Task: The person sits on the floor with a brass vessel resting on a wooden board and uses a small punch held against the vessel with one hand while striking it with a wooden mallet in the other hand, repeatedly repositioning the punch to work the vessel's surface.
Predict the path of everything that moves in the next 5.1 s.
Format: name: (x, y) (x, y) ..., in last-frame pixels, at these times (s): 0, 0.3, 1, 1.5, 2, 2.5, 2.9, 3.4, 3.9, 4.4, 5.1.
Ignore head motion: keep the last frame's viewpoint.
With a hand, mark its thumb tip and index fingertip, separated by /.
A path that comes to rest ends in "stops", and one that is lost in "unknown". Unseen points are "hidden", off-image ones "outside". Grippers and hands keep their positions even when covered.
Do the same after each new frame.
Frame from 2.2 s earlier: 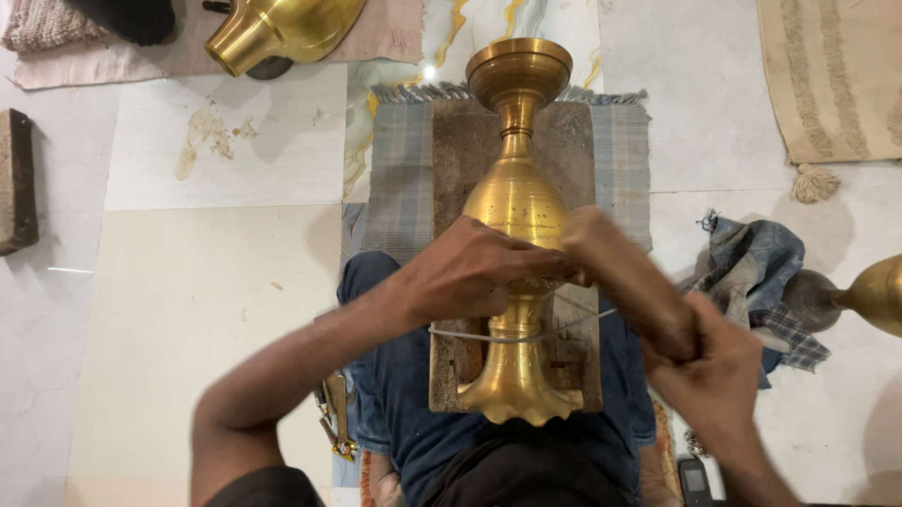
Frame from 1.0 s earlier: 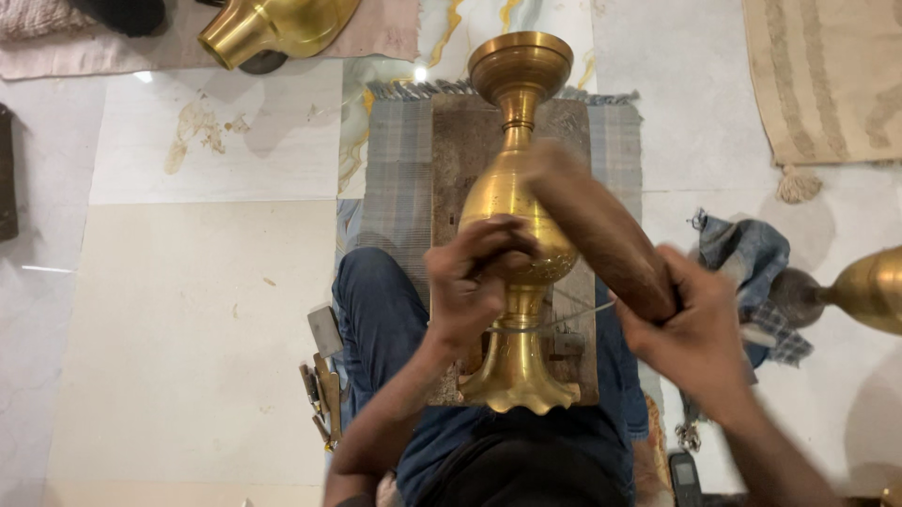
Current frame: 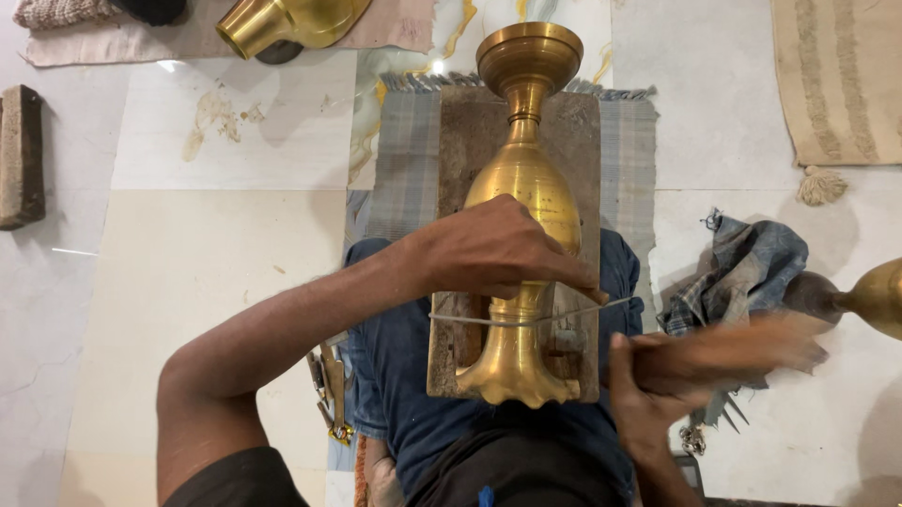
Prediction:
wooden mallet stick: (719, 352) (631, 305) (598, 272) (515, 225) (488, 223) (663, 226) (656, 295) (707, 278) (602, 241) (526, 244) (528, 211)
small metal punch: (581, 287) (580, 292) (489, 241) (483, 264) (491, 269) (551, 243) (567, 262) (569, 259) (511, 256) (495, 254) (475, 251)
left hand: (544, 262)/(606, 282) (545, 272)/(603, 293) (499, 251)/(489, 226) (486, 266)/(485, 231) (494, 261)/(512, 244) (532, 268)/(559, 228) (542, 268)/(583, 252) (522, 268)/(577, 244) (497, 264)/(525, 227) (488, 266)/(500, 267) (486, 245)/(481, 225)
right hand: (623, 336)/(639, 338) (606, 339)/(624, 335) (576, 332)/(590, 313) (611, 278)/(604, 209) (618, 260)/(615, 217) (645, 313)/(656, 293) (636, 352)/(650, 337) (663, 322)/(676, 314) (724, 312)/(727, 275) (664, 289)/(676, 262) (657, 262)/(658, 235)

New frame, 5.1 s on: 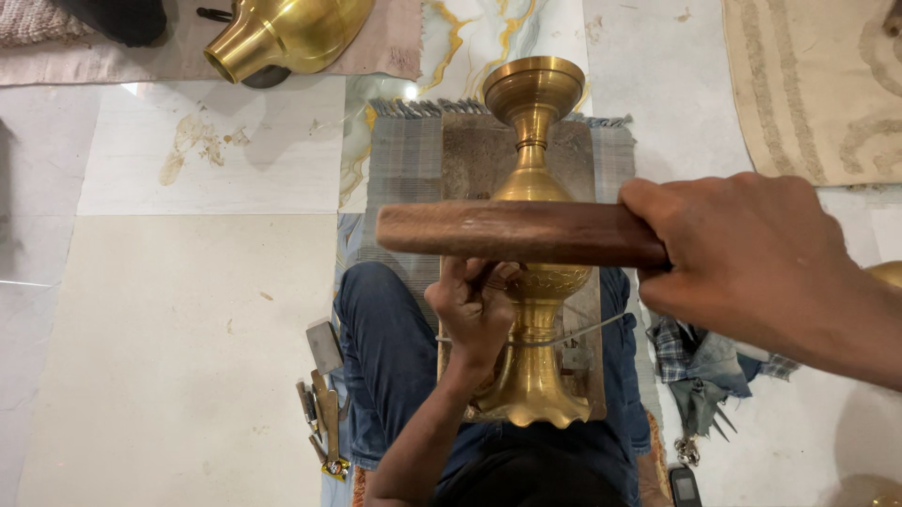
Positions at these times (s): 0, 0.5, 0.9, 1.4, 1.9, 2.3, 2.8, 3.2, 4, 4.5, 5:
wooden mallet stick: (543, 234) (560, 218) (556, 211) (603, 208) (641, 284) (626, 247) (571, 195) (517, 210) (507, 200) (529, 211) (579, 215)
small metal punch: (486, 273) (490, 273) (498, 266) (545, 238) (546, 250) (546, 259) (518, 249) (504, 256) (499, 247) (506, 260) (533, 246)
left hand: (497, 267)/(493, 248) (504, 256)/(493, 236) (504, 257)/(516, 234) (531, 267)/(549, 236) (522, 272)/(564, 261) (530, 278)/(563, 250) (506, 254)/(524, 234) (500, 265)/(512, 242) (504, 250)/(499, 233) (506, 249)/(523, 231) (511, 263)/(533, 228)
right hand: (670, 280)/(668, 255) (673, 243)/(670, 212) (659, 243)/(665, 213) (660, 280)/(679, 260) (691, 312)/(701, 286) (693, 306)/(705, 279) (670, 258)/(669, 231) (632, 237)/(630, 211) (623, 240)/(611, 203) (648, 243)/(634, 218) (687, 246)/(685, 222)

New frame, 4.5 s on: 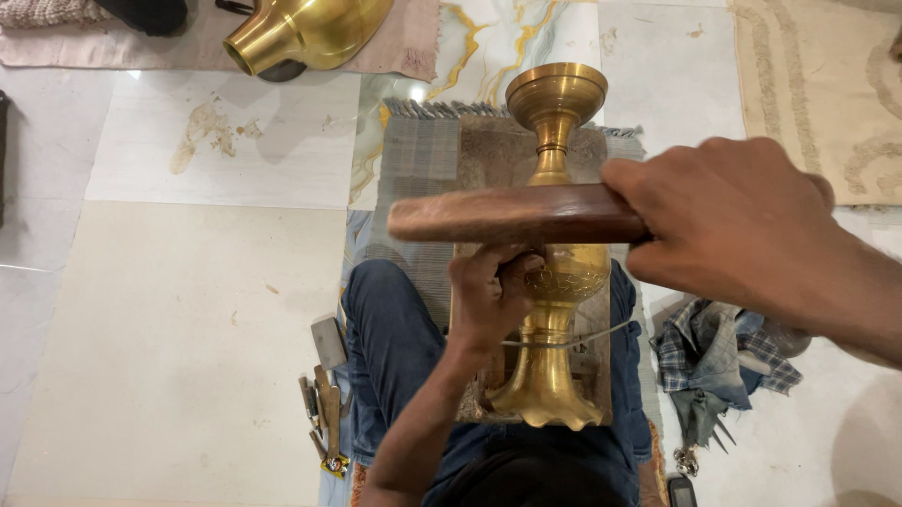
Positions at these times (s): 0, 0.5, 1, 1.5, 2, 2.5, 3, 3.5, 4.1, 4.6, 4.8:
wooden mallet stick: (550, 214) (596, 221) (525, 181) (510, 216) (599, 150) (629, 293) (622, 217) (635, 251) (655, 297) (623, 203) (577, 213)
small metal punch: (521, 262) (548, 249) (522, 248) (514, 255) (510, 244) (559, 244) (560, 248) (589, 260) (597, 272) (569, 247) (548, 255)
left hand: (521, 252)/(540, 235) (526, 266)/(550, 232) (515, 249)/(531, 238) (511, 264)/(516, 247) (514, 254)/(508, 228) (560, 255)/(566, 224) (556, 263)/(561, 232) (562, 290)/(600, 241) (574, 281)/(618, 254) (546, 274)/(572, 233) (540, 268)/(552, 244)
right hand: (669, 250)/(655, 226) (704, 255)/(702, 232) (642, 228)/(639, 202) (578, 203)/(586, 195) (606, 230)/(626, 208) (606, 348)/(619, 342) (696, 284)/(704, 258) (679, 321)/(685, 295) (672, 338)/(688, 321) (696, 292)/(704, 262) (702, 279)/(704, 261)

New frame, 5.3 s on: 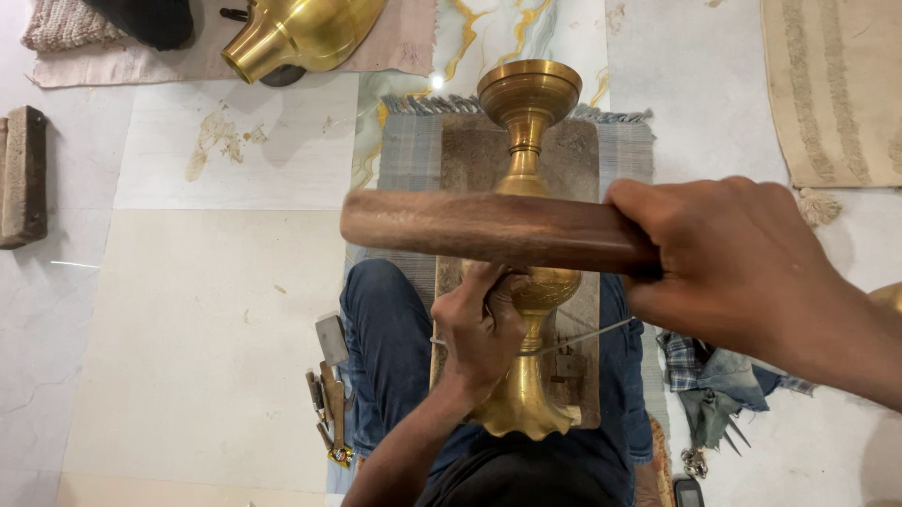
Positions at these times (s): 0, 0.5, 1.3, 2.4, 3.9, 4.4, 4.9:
wooden mallet stick: (521, 232) (625, 253) (660, 320) (641, 244) (618, 273) (678, 296) (668, 311)
small metal punch: (542, 266) (564, 273) (572, 267) (568, 262) hidden (579, 275) (571, 279)
left hand: (501, 281)/(509, 250) (526, 289)/(566, 266) (548, 302)/(589, 259) (542, 297)/(575, 248) (536, 297)/(558, 269) (548, 282)/(596, 267) (538, 294)/(581, 268)
right hand: (645, 280)/(652, 246) (664, 325)/(677, 295) (619, 377)/(631, 365) (667, 306)/(683, 285) (668, 329)/(684, 306) (638, 358)/(653, 345) (663, 345)/(682, 335)

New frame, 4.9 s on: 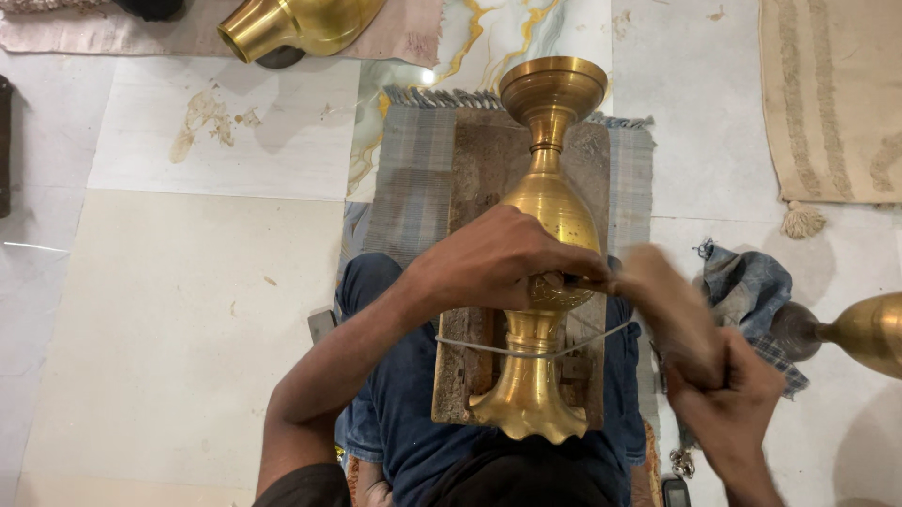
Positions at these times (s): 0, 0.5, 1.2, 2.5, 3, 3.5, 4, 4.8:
wooden mallet stick: (674, 318) (645, 283) (670, 440) (631, 279) (663, 363) (634, 352) (700, 401) (603, 361)
small metal punch: (586, 283) (531, 305) (462, 331) (484, 356) (461, 405) (524, 454) (519, 277) (628, 289)
brass vase with scalloped rim: (544, 234) (544, 234) (544, 234) (539, 251) stops
left hand: (551, 296)/(598, 272) (547, 295)/(559, 258) (479, 352)/(471, 326) (526, 372)/(499, 343) (495, 390)/(491, 378) (530, 436)/(525, 424) (507, 298)/(533, 280) (591, 283)/(652, 287)
right hand: (667, 351)/(686, 342) (693, 339)/(711, 308) (674, 433)/(606, 387) (584, 334)/(590, 328) (578, 417)/(596, 399) (568, 407)/(575, 393) (596, 391)/(612, 382) (564, 420)/(576, 404)

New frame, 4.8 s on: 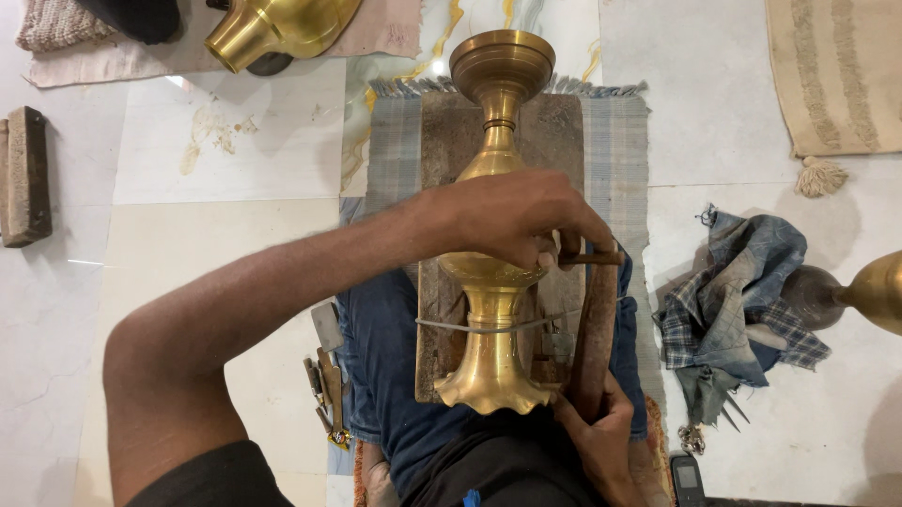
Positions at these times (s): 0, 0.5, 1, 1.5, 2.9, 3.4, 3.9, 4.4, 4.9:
wooden mallet stick: (595, 335) (645, 361) (609, 346) (682, 319) (681, 286) (623, 324) (694, 377) (636, 272) (613, 194)
small metal punch: (592, 258) (581, 291) (578, 289) (581, 261) (573, 259) (573, 299) (568, 296) (562, 253) (536, 233)
left hand: (556, 255)/(615, 254) (550, 267)/(587, 294) (549, 262)/(565, 284) (527, 246)/(582, 254) (522, 259)/(588, 255) (557, 281)/(584, 298) (556, 281)/(573, 295) (528, 262)/(577, 244) (502, 265)/(530, 219)
right hand: (557, 396)/(570, 379) (564, 392)/(579, 385) (564, 386)/(579, 378) (606, 367)/(620, 354) (600, 339)/(615, 336) (572, 361)/(586, 352) (581, 357)/(596, 356) (627, 334)/(647, 325) (657, 286)/(673, 253)

